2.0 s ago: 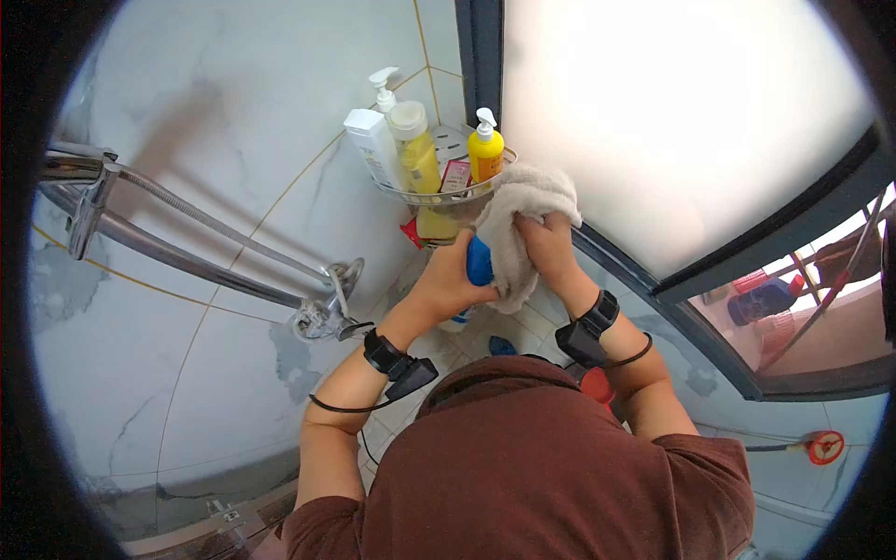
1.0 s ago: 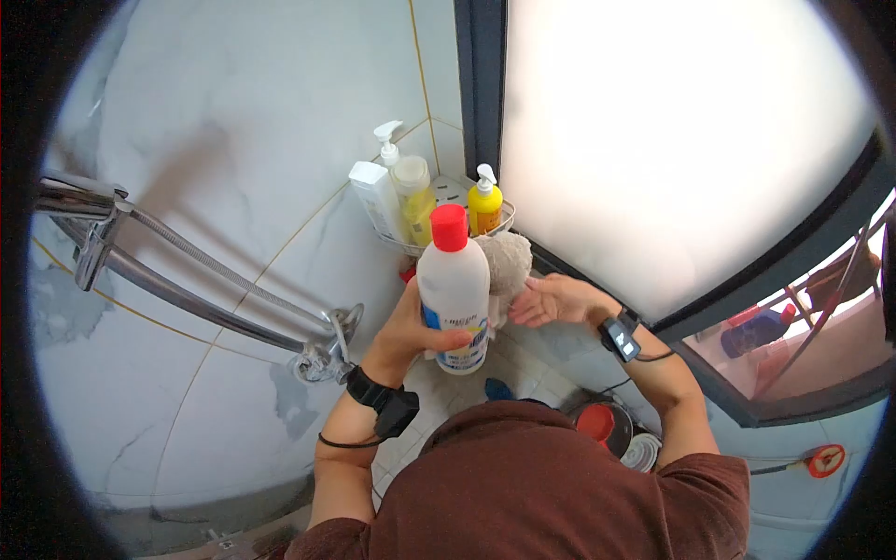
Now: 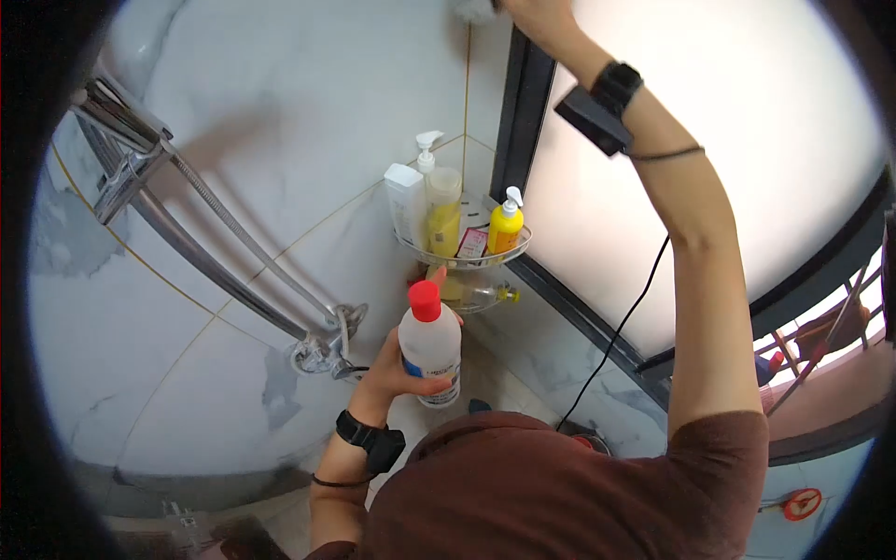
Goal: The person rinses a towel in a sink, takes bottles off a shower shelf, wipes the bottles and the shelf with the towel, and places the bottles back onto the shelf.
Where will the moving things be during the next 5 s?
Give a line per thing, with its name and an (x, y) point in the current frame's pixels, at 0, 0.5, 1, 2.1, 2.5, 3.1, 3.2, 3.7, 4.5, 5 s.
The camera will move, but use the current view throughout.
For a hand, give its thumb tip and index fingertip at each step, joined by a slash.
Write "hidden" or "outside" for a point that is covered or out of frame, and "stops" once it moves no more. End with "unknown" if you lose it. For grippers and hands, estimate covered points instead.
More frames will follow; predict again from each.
light grey towel: (476, 10) (450, 86) (472, 202) (477, 221) (477, 209) (476, 130) (487, 108) (545, 266) (531, 303) (544, 289)
white bottle with red cap and blue label: (430, 346) (421, 343) (419, 333) (406, 324) (395, 317) (393, 220) (399, 197) (491, 174) (515, 237) (522, 200)
left hand: (451, 386)/(455, 326) (442, 369)/(439, 314) (445, 347)/(420, 268) (436, 330)/(426, 289) (423, 323)/(401, 280) (429, 229)/(405, 179) (438, 210)/(413, 157) (521, 154)/(511, 145) (533, 198)/(524, 191) (526, 121)/(523, 119)
right hand: outside (470, 93)/(441, 74) (479, 197)/(451, 188) (496, 205)/(474, 216) (477, 199)/(457, 198) (482, 107)/(464, 88) (498, 77)/(480, 60) (517, 244)/(526, 216) (505, 278)/(500, 267) (530, 270)/(518, 274)

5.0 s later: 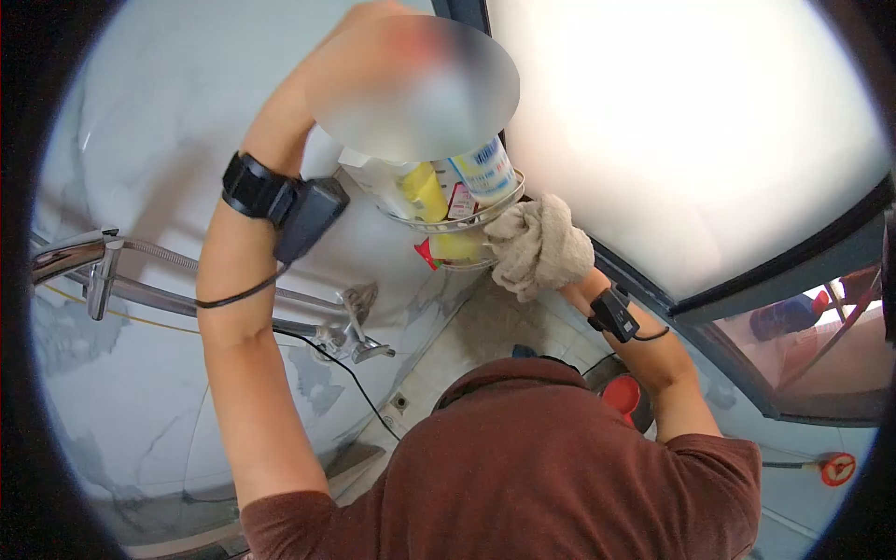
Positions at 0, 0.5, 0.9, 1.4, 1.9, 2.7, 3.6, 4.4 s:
light grey towel: (538, 246) (563, 280) (569, 284) (573, 289) (570, 292) stops
white bottle with red cap and blue label: (473, 157) (442, 136) (429, 127) stops
left hand: (436, 65)/(433, 64) (405, 57)/(404, 51) (413, 96)/(415, 90) (420, 87)/(424, 79) (384, 164)/(410, 137) (468, 196)/(465, 193) (480, 203)/(472, 193) (448, 193)/(449, 193)
right hand: (516, 229)/(506, 233) (554, 250)/(535, 268) (560, 249)/(538, 272) (564, 257)/(544, 277) (550, 270)/(541, 282) (546, 284)/(541, 294) (554, 273)/(541, 286) (541, 273)/(534, 284)

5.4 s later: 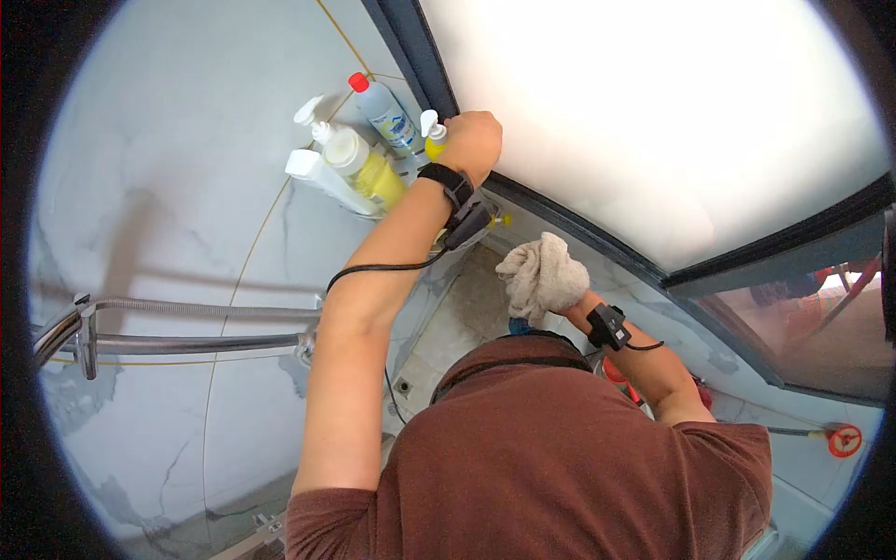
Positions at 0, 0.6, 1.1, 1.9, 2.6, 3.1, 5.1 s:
light grey towel: (542, 276) (542, 277) (544, 279) (542, 281) (546, 280) (551, 284) (497, 209)
clear bottle with yellow pump: (490, 218) (490, 218) (490, 218) (490, 218) (490, 218) (437, 222) (323, 184)
left hand: (483, 142)/(481, 140) (478, 127)/(474, 126) (473, 133)/(470, 134) (469, 131)/(465, 131) (490, 177)/(493, 173) (483, 228)/(493, 205) (319, 158)/(291, 132)
right hand: (522, 259)/(511, 268) (528, 253)/(515, 264) (518, 265)/(512, 272) (522, 262)/(513, 273) (523, 276)/(517, 273) (527, 278)/(524, 278) (465, 211)/(470, 200)

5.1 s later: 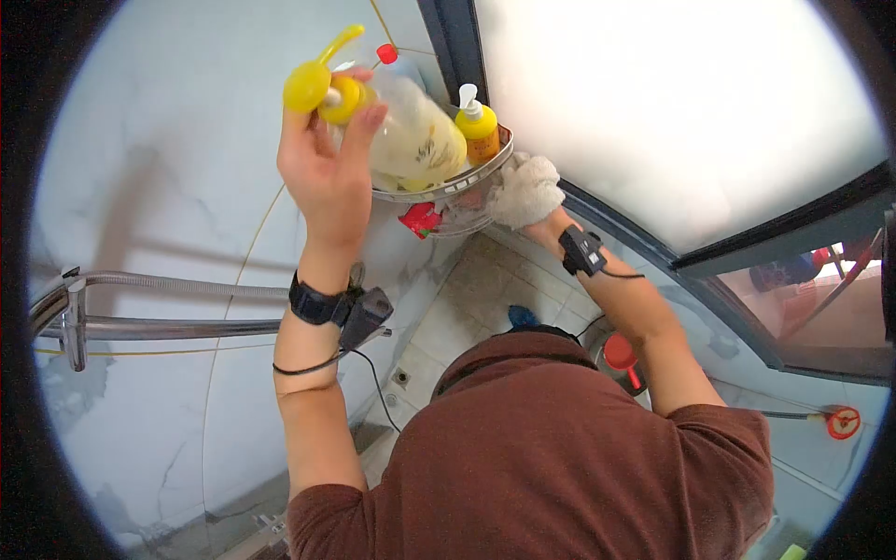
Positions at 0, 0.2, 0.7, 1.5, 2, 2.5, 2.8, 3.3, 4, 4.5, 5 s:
light grey towel: (525, 192) (518, 168) (484, 194) (517, 167) (518, 172) (515, 171) (518, 172) (493, 197) (476, 200) (456, 219) (461, 214)
clear bottle with yellow pump: (402, 130) (418, 104) (428, 97) (420, 91) (425, 112) stops
left hand: (386, 107)/(354, 75) (404, 59)/(380, 41) (413, 39)/(389, 32) (416, 43)/(389, 32) (420, 71)/(388, 62) (459, 168)/(449, 156) (485, 174)/(469, 166) (485, 167)/(474, 160) (442, 257)/(438, 247) (424, 277)/(416, 264) (417, 302)/(404, 287)
right hand: (493, 193)/(497, 182) (494, 176)/(497, 151) (456, 195)/(470, 175) (495, 182)/(488, 154) (493, 184)/(496, 150) (496, 165)/(497, 154) (510, 177)/(512, 164) (481, 210)/(492, 181) (476, 198)/(512, 156) (465, 220)/(493, 176) (467, 211)/(497, 170)

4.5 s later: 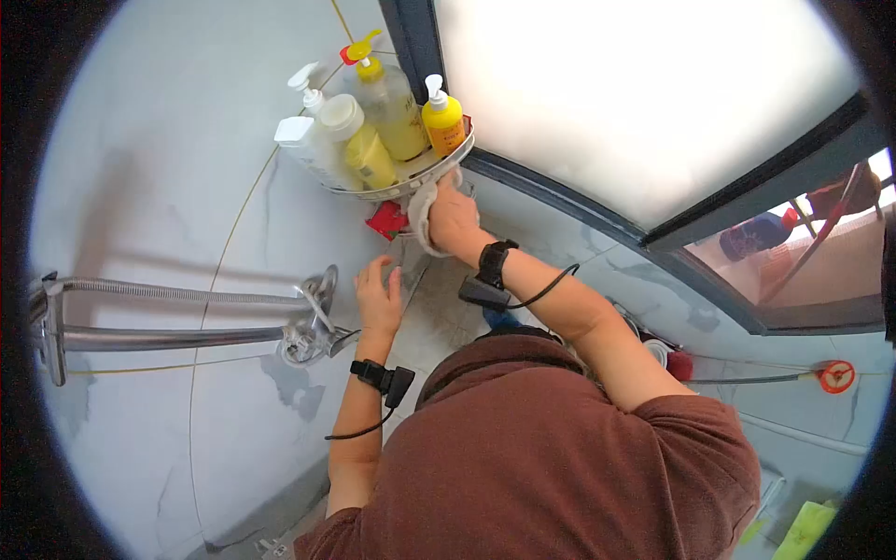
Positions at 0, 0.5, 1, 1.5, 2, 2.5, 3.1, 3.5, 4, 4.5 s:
light grey towel: (424, 213) (429, 208) (394, 222) (359, 227) (360, 236) (411, 239) (483, 194) (486, 170) (464, 167) (439, 226)
left hand: (396, 272)/(388, 260) (391, 298)/(377, 284) (389, 311)/(375, 295) (383, 323)/(366, 305) (373, 336)/(355, 319) (367, 341)/(350, 327) (371, 340)/(355, 325) (378, 335)/(363, 319) (390, 332)/(374, 314) (394, 321)/(379, 302)
right hand: (433, 213)/(458, 168) (434, 204)/(461, 161) (402, 220)/(421, 194) (371, 231)/(376, 226) (374, 239)/(364, 212) (415, 220)/(395, 201) (492, 177)/(486, 162) (497, 171)/(496, 156) (456, 161)/(456, 155) (442, 201)/(435, 199)

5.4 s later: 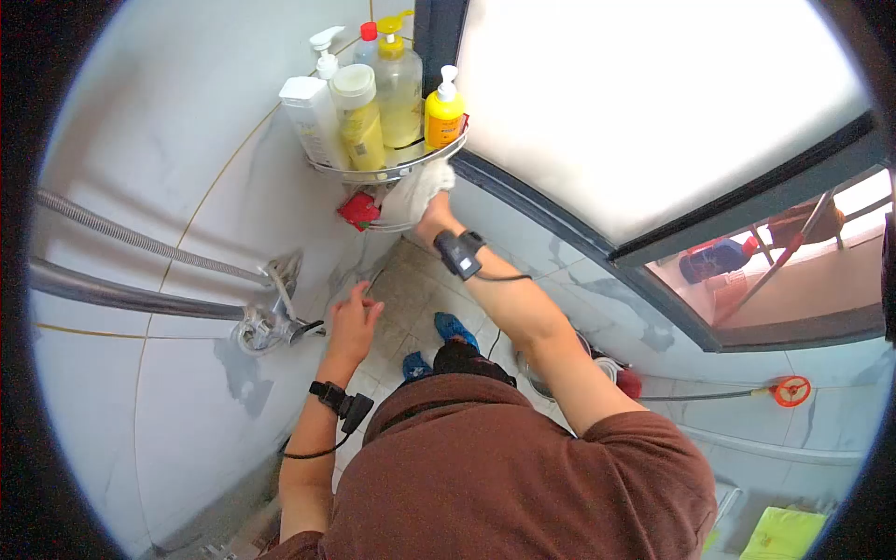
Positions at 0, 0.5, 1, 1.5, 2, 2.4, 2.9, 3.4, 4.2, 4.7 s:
light grey towel: (413, 193) (454, 150) (401, 184) (373, 200) (349, 286) (388, 313) (415, 309) (353, 276) (343, 236) (327, 223)
left hand: (378, 307)/(366, 285) (365, 318)/(352, 298) (361, 321)/(347, 301) (367, 325)/(355, 307) (358, 308)/(357, 305) (358, 316)/(361, 312) (379, 322)/(393, 312) (406, 265)/(375, 225) (395, 200)/(362, 183) (359, 190)/(338, 180)
right hand: (426, 170)/(413, 164) (461, 152)/(465, 134) (406, 198)/(442, 166) (370, 220)/(396, 181) (356, 296)/(359, 283) (393, 295)/(411, 282) (429, 237)/(437, 223) (473, 258)/(473, 245) (530, 252)/(530, 253) (544, 258)/(544, 262)

